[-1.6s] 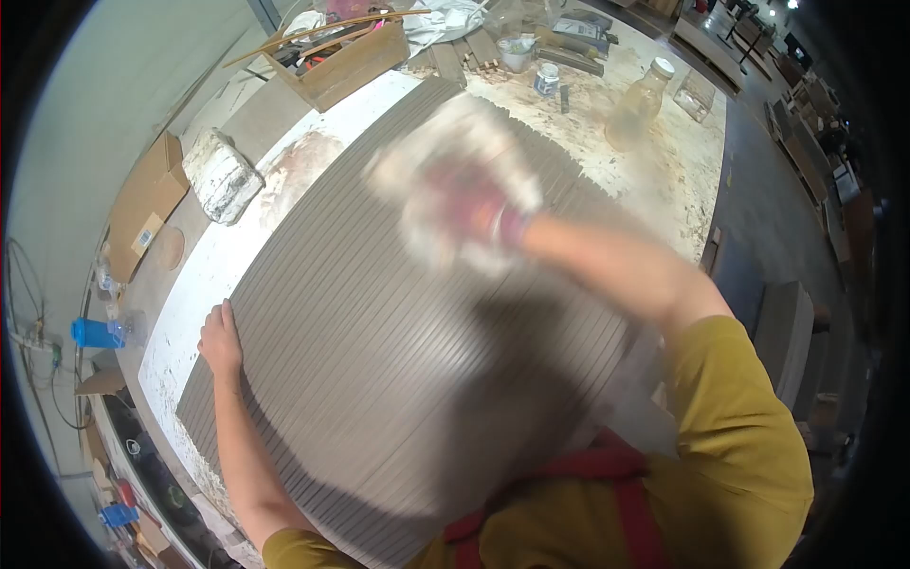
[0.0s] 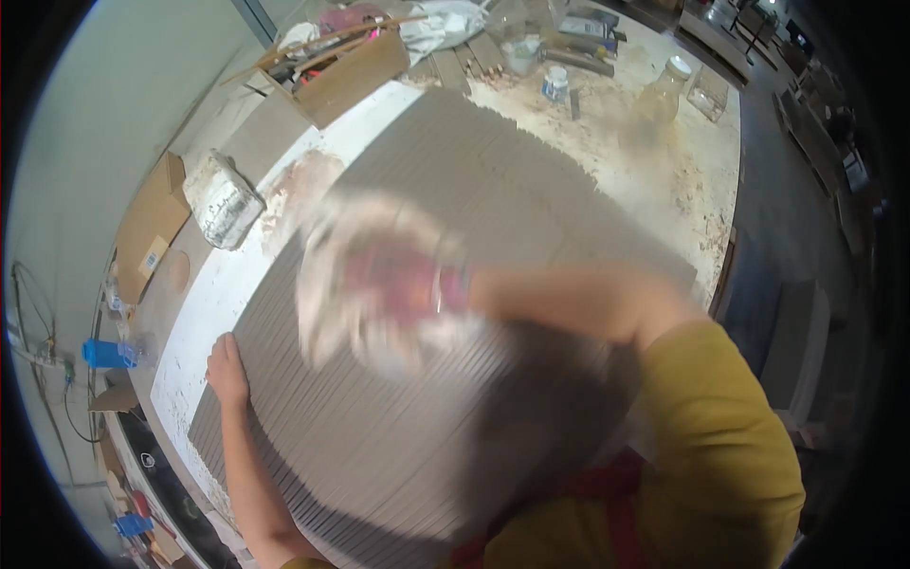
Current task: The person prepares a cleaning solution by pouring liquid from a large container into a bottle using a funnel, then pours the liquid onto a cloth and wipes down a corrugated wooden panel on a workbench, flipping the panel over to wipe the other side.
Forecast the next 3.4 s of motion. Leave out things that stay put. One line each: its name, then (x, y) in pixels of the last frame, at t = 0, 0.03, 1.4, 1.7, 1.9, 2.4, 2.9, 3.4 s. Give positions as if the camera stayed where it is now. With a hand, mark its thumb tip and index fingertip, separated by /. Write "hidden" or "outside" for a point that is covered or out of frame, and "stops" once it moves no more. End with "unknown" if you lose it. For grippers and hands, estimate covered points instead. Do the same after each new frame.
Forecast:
stained white wiping cloth: (370, 277) (393, 225) (524, 123) (355, 246) (418, 127) (417, 137) (356, 199) (509, 69)
right hand: (390, 260)/(372, 229) (399, 233)/(382, 204) (524, 103)/(529, 90) (359, 236)/(340, 220) (409, 136)/(408, 118) (404, 146)/(401, 124) (358, 219)/(345, 189) (500, 45)/(510, 47)

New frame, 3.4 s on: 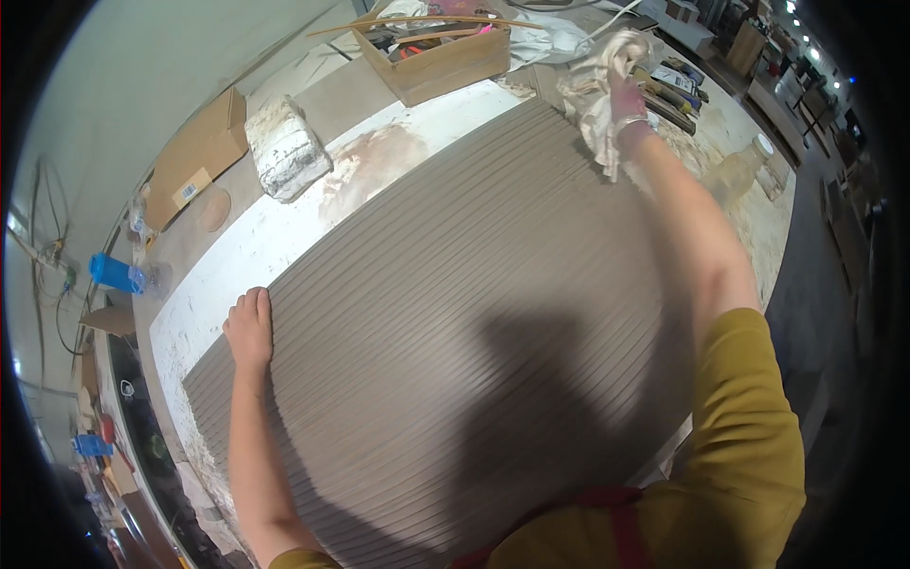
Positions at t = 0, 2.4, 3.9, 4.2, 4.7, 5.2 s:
stained white wiping cloth: (600, 97) (262, 334) (291, 375) (433, 265) (445, 294) (290, 524)
left hand: (262, 296)/(261, 296) (193, 372)/(198, 358) (181, 442)/(199, 416) (210, 475)/(226, 446) (237, 539)/(253, 508) (251, 541)/(264, 518)
right hand: (599, 70)/(604, 75) (264, 359)/(248, 318) (328, 406)/(302, 364) (416, 312)/(409, 272) (443, 330)/(424, 296) (321, 536)/(289, 509)

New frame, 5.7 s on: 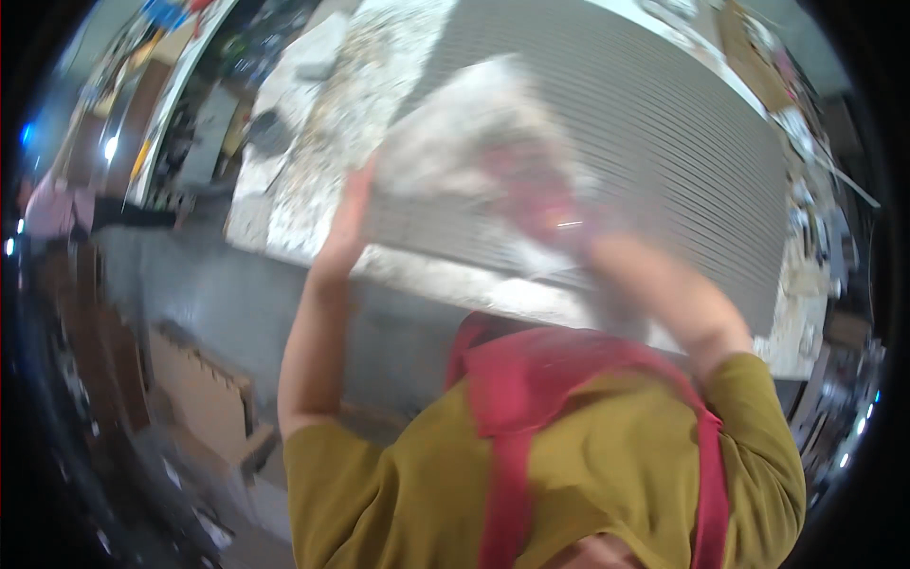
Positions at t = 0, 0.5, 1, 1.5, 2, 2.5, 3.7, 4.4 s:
stained white wiping cloth: (476, 149) (752, 245) (672, 239) (713, 281) (738, 292) (791, 320) hidden (785, 328)
grey-brown corrugated wooden slat panel: (604, 149) (604, 149) (604, 149) (604, 149) (604, 149) (604, 149) (592, 153) (609, 199)
left hand: (348, 173)/(388, 152) (446, 272)/(445, 195) (439, 269)/(437, 189) (581, 296)/(606, 221) (578, 296)/(595, 218) (570, 295)/(594, 231) (618, 314)/(605, 314) (539, 353)/(526, 332)
right hand: (507, 199)/(500, 154) (739, 253)/(742, 235) (664, 287)/(674, 253) (707, 319)/(721, 284) (728, 320)/(752, 289) (791, 327)/(809, 310) (726, 92)/(724, 97) (750, 189)/(751, 197)

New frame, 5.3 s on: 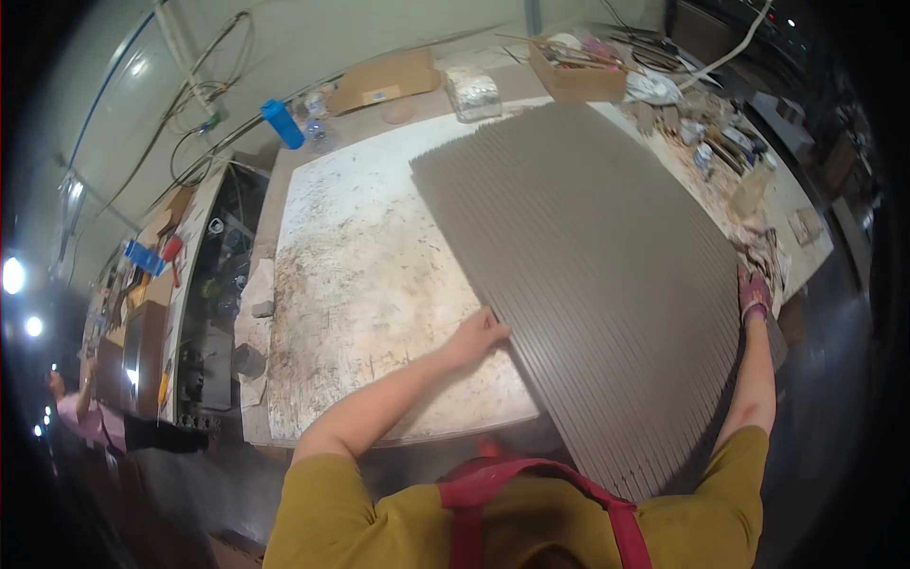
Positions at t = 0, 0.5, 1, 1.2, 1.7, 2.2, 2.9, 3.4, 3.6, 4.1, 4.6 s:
grey-brown corrugated wooden slat panel: (604, 263) (615, 294) (585, 314) (547, 324) (504, 284) (508, 286) (515, 269) (530, 267) (535, 248) (518, 220) (558, 209)
left hand: (508, 327)/(505, 327) (514, 343)/(505, 324) (441, 339)/(437, 327) (371, 318)/(369, 316) (340, 308)/(322, 308) (349, 314)/(326, 318) (381, 242)/(365, 263) (426, 201)/(405, 213) (458, 171)/(438, 179) (501, 130)/(486, 133) (470, 219)/(464, 192)
right hand: (744, 268)/(753, 277) (742, 283)/(752, 291) (700, 346)/(716, 342) (651, 410)/(664, 402) (607, 454)/(597, 418) (628, 389)/(614, 412) (646, 341)/(628, 362) (647, 374)/(638, 380) (635, 351)/(621, 360) (567, 343)/(553, 344) (557, 323)/(538, 338)

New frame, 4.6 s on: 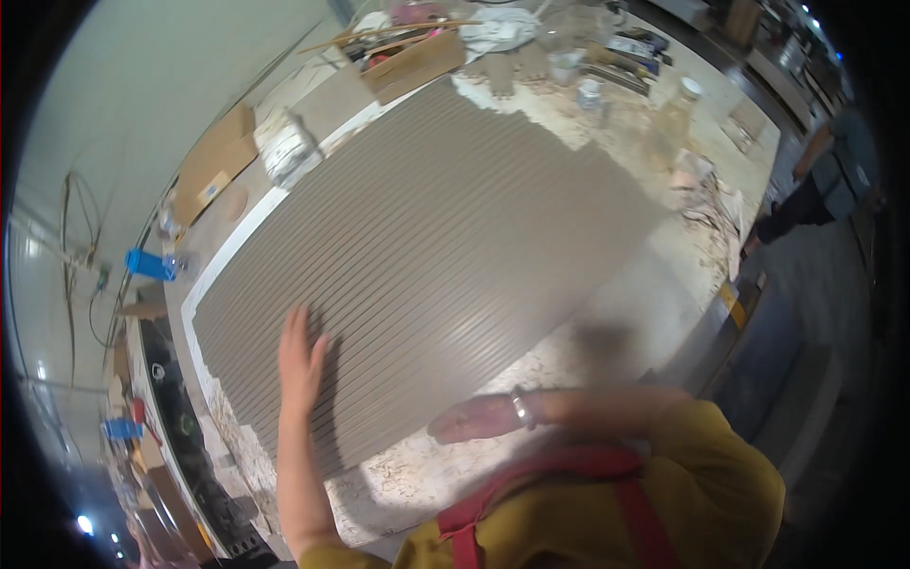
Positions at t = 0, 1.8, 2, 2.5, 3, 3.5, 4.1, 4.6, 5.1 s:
grey-brown corrugated wooden slat panel: (412, 263) (324, 326) (332, 324) (324, 329) (349, 307) (364, 290) (365, 277) (344, 296) (344, 300)
left hand: (318, 342)/(298, 314) (176, 352)/(192, 341) (180, 335)/(198, 324) (184, 332)/(201, 321) (233, 259)/(213, 246) (267, 230)/(253, 230) (257, 214)/(236, 211) (264, 341)/(242, 322) (222, 362)/(199, 360)
right hand: (445, 433)/(440, 433) (405, 111)/(398, 89) (371, 129)/(368, 115) (360, 139)/(361, 127) (354, 151)/(359, 134) (362, 161)/(359, 133) (348, 153)/(344, 125) (510, 142)/(511, 113) (539, 128)/(542, 102)

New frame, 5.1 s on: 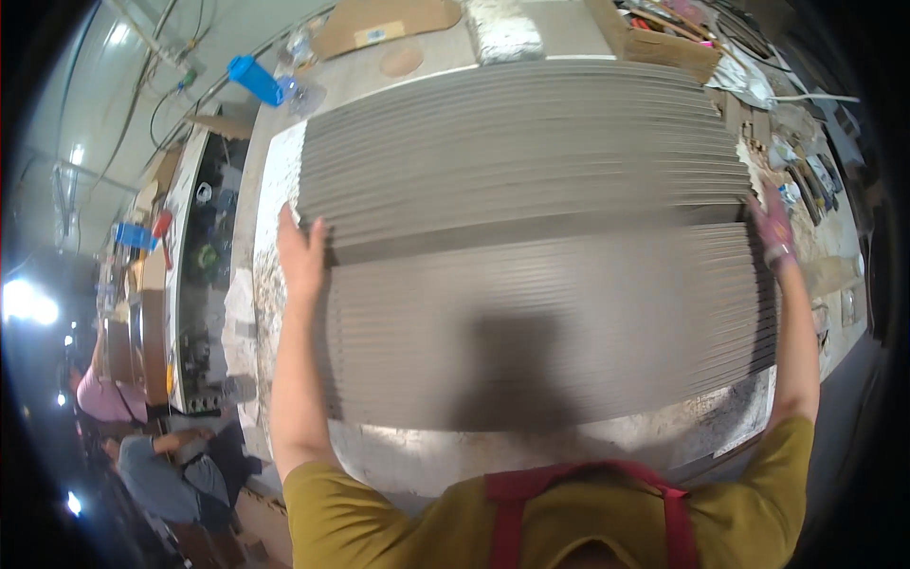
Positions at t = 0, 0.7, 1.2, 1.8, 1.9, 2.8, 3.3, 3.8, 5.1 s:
grey-brown corrugated wooden slat panel: (526, 235) (531, 263) (575, 279) (532, 279) (534, 284) (558, 316) (610, 327) (534, 312) (549, 316)
left hand: (319, 221)/(287, 204) (301, 286)/(299, 291) (266, 320)/(264, 317) (312, 356)/(305, 357) (316, 369)/(306, 369) (307, 446)/(301, 429) (300, 423)/(294, 407) (304, 411)/(308, 399) (303, 363)/(308, 371)
right hand: (751, 197)/(762, 177) (768, 251)/(771, 239) (782, 270)/(786, 260) (773, 298)/(776, 280) (773, 310)/(778, 291) (785, 374)/(796, 357) (790, 377)/(782, 365) (776, 375)/(777, 360) (776, 326)/(773, 334)

